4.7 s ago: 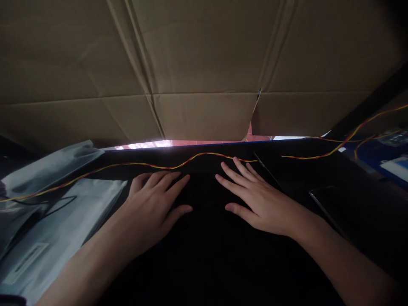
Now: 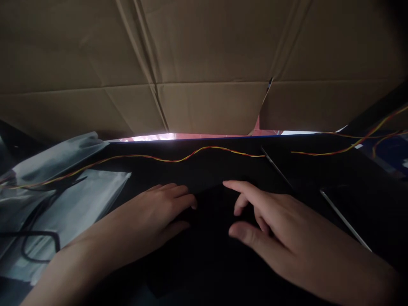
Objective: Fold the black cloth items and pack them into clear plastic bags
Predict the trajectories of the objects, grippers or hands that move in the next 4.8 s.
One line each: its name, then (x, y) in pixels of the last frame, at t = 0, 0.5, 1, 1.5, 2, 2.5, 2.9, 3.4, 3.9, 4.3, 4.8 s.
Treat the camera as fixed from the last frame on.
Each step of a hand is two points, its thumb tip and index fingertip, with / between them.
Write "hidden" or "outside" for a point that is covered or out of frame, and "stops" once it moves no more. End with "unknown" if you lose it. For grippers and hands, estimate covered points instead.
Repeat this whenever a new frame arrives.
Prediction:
black cloth: (210, 238) (214, 237) (210, 247) (222, 243) (209, 251) (176, 252) (185, 251) (197, 238) (195, 247) (202, 242) (217, 235)
clear plastic zip bag with barcode label: (70, 219) (70, 219) (70, 219) (70, 219) (70, 219) (70, 219) (70, 219) (70, 219) (70, 219) (70, 219) (90, 234)
left hand: (185, 220)/(195, 218) (184, 220)/(195, 216) (184, 221)/(191, 219) (186, 213)/(185, 220) (181, 184)/(177, 197) (173, 175)/(167, 191) (180, 182)/(171, 196) (194, 222)/(180, 234) (196, 198)/(187, 206) (127, 176)/(113, 187) (117, 196)/(121, 194)
right hand: (236, 217)/(228, 188) (252, 231)/(234, 205) (247, 239)/(225, 213) (263, 208)/(279, 218) (236, 207)/(249, 212) outside/(186, 254) (212, 270)/(187, 244) outside/(163, 267) (209, 295)/(178, 276) (180, 266)/(177, 247) (196, 227)/(208, 229)

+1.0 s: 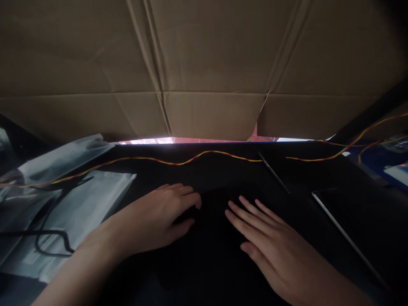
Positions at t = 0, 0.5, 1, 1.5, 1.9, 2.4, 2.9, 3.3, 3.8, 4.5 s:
black cloth: (214, 242) (224, 240) (214, 243) (184, 245) (194, 243) (203, 233) (200, 242) (206, 238) (220, 231) (220, 242)
clear plastic zip bag with barcode label: (80, 219) (80, 219) (80, 219) (80, 219) (80, 219) (80, 219) (80, 219) (80, 219) (96, 233) (171, 226)
left hand: (188, 219)/(195, 218) (191, 212)/(189, 218) (188, 184)/(183, 196) (181, 176)/(174, 190) (187, 182)/(178, 195) (199, 219)/(187, 230) (201, 197)/(192, 205) (136, 177)/(123, 187) (126, 195)/(129, 193) (167, 187)/(174, 198)
right hand: (247, 235)/(227, 212) (261, 208)/(275, 217) (238, 203)/(250, 207) (188, 292)/(194, 246) (218, 259)/(196, 235) (167, 293)/(171, 260) (217, 277)/(190, 261) (186, 260)/(183, 243) (202, 223)/(212, 226) (208, 214)/(193, 217)

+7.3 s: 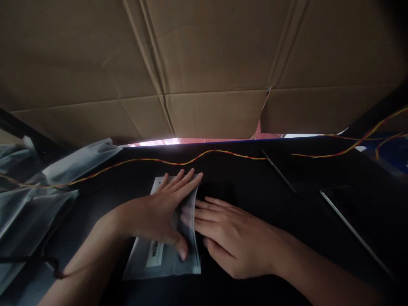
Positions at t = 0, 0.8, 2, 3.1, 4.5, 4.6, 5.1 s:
black cloth: (215, 225) (212, 229) (201, 245) (196, 226) (196, 221) (194, 220) (185, 242)
clear plastic zip bag with barcode label: (166, 231) (174, 235) (191, 248) (191, 223) (188, 219) (185, 220) (180, 242)
left hand: (189, 259)/(203, 176) (188, 274)/(212, 183) (208, 299)/(239, 202) (196, 267)/(213, 181) (199, 261)/(206, 174) (205, 252)/(206, 173) (201, 182)/(203, 183)
right hand: (206, 246)/(184, 243) (207, 251)/(186, 244) (170, 266)/(164, 214) (212, 241)/(203, 236) (208, 218)/(204, 203) (206, 221)/(199, 206) (220, 189)/(218, 195)

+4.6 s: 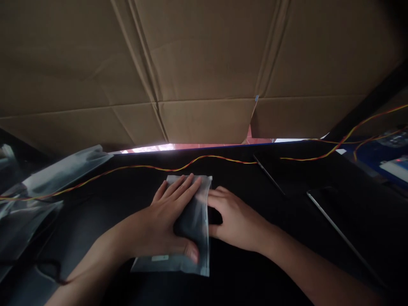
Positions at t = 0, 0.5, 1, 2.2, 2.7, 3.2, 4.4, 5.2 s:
black cloth: (188, 228) (179, 251) (182, 265) hidden hidden (86, 229) (86, 229) hidden
clear plastic zip bag with barcode label: (178, 228) (174, 251) (179, 265) hidden hidden (88, 227) (88, 227) hidden
left hand: (199, 260)/(199, 179) (195, 188)/(196, 189) (202, 193)/(197, 207) unknown
right hand: (199, 228)/(192, 213) (213, 195)/(211, 201) (199, 196)/(208, 209) (203, 207)/(225, 224) (213, 195)/(235, 210) (215, 193)/(227, 206) (215, 196)/(213, 174) (216, 197)/(215, 175)

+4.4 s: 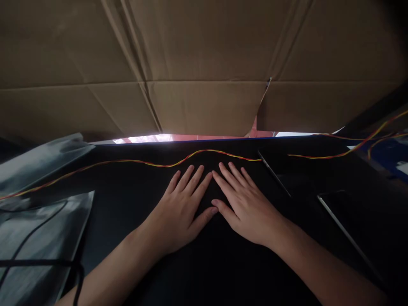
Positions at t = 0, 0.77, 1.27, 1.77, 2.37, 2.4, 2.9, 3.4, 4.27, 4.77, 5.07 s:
black cloth: (41, 247) hidden hidden hidden (183, 245) (181, 246) (176, 231) (173, 215) (195, 206) (169, 245) (172, 266)
clear plastic zip bag with barcode label: (41, 247) hidden hidden hidden (188, 248) (185, 249) (173, 229) (174, 216) (204, 208) (171, 262) (175, 291)
right hand: (213, 200)/(211, 173) (214, 202)/(214, 174) (215, 202)/(215, 174) (215, 206)/(214, 175) (225, 200)/(217, 198) (219, 217)/(215, 216) (196, 272)/(194, 278) (203, 263)/(216, 265) (221, 237)/(229, 249) (213, 224)/(217, 235) (218, 204)/(221, 209)

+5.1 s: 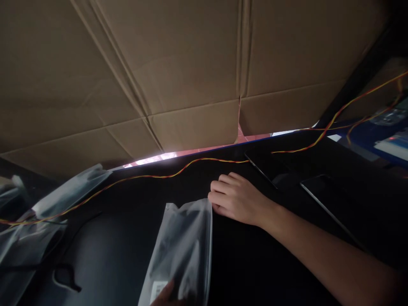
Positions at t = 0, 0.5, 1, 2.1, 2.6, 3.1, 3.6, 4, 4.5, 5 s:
black cloth: (182, 259) (198, 250) (208, 237) (216, 198) (216, 196) (212, 214) (203, 220) (199, 224) (201, 233) (201, 230)
clear plastic zip bag with barcode label: (180, 259) (194, 250) (195, 249) (119, 223) stops
right hand: (212, 200)/(215, 204) (211, 228)/(209, 221) (200, 255)/(192, 225) (215, 211)/(220, 198) (226, 185)/(220, 173) (235, 189)/(224, 173) (229, 198)/(220, 196) (247, 255)/(240, 251) (249, 253)/(237, 249) (251, 262)/(237, 275)

